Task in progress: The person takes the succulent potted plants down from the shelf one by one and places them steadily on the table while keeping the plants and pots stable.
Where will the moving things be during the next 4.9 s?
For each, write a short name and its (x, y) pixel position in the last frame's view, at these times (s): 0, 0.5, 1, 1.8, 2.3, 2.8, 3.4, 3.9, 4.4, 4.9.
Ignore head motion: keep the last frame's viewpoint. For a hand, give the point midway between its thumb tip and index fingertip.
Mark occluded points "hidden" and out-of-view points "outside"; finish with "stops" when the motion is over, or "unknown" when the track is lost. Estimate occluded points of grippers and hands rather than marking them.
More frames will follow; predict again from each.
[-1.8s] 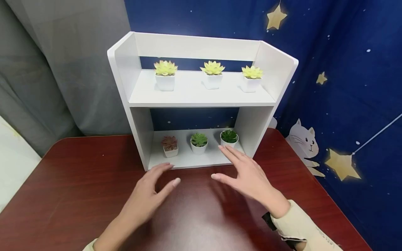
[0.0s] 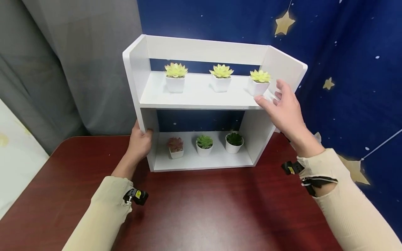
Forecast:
yellow-green succulent in square white pot: (259, 83) (259, 83) (258, 82) (258, 90) (246, 124) (237, 149) (233, 165) (234, 173) (239, 173) (243, 173)
right hand: (264, 86) (261, 77) (254, 79) (248, 92) (236, 126) (229, 151) (225, 166) (227, 175) (232, 176) (236, 175)

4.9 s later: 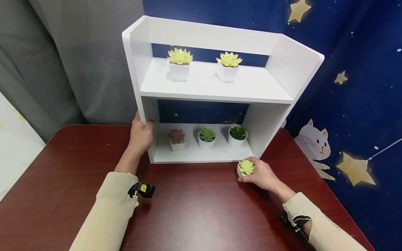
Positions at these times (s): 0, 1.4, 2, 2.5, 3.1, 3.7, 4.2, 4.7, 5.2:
yellow-green succulent in square white pot: (228, 67) (228, 67) (228, 67) (228, 67) (230, 67) (232, 72) (239, 88) (236, 115) (230, 141)
right hand: (239, 171) (242, 121) (237, 74) (228, 65) (223, 71) (224, 73) (230, 91) (228, 116) (223, 142)

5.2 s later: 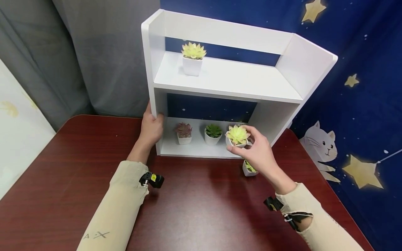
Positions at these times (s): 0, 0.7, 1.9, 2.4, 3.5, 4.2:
yellow-green succulent in square white pot: (237, 137) (230, 159) (230, 165) stops
right hand: (231, 138) (223, 160) (224, 166) (227, 164) (215, 110) (202, 69)

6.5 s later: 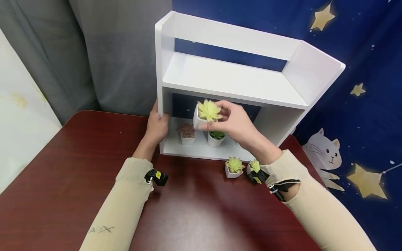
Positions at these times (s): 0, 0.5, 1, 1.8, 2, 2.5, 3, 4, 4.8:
yellow-green succulent in square white pot: (207, 114) (211, 143) (210, 160) (208, 167) (209, 167) (210, 168) stops
right hand: (201, 119) (206, 145) (203, 162) (204, 170) (205, 171) (204, 168) (206, 170) (226, 150) (249, 141)

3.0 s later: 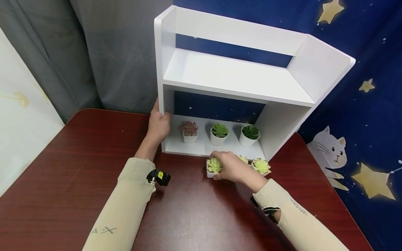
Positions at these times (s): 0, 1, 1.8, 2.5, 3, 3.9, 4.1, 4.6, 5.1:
dark green succulent in round white pot: (249, 135) (249, 135) (249, 135) (250, 135) (248, 136) (241, 135) (242, 137) (251, 151) (256, 172)
right hand: (208, 169) (229, 149) (252, 140) (247, 136) (246, 137) (238, 135) (239, 137) (247, 152) (252, 172)

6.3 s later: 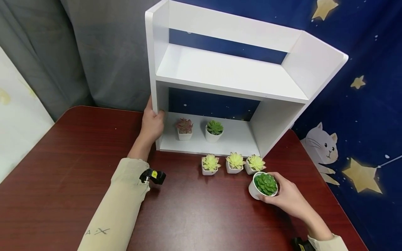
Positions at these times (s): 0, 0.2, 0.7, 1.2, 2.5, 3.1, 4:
right hand: (258, 187) (258, 187) (258, 187) (258, 184) (232, 138) (217, 129) (210, 126)

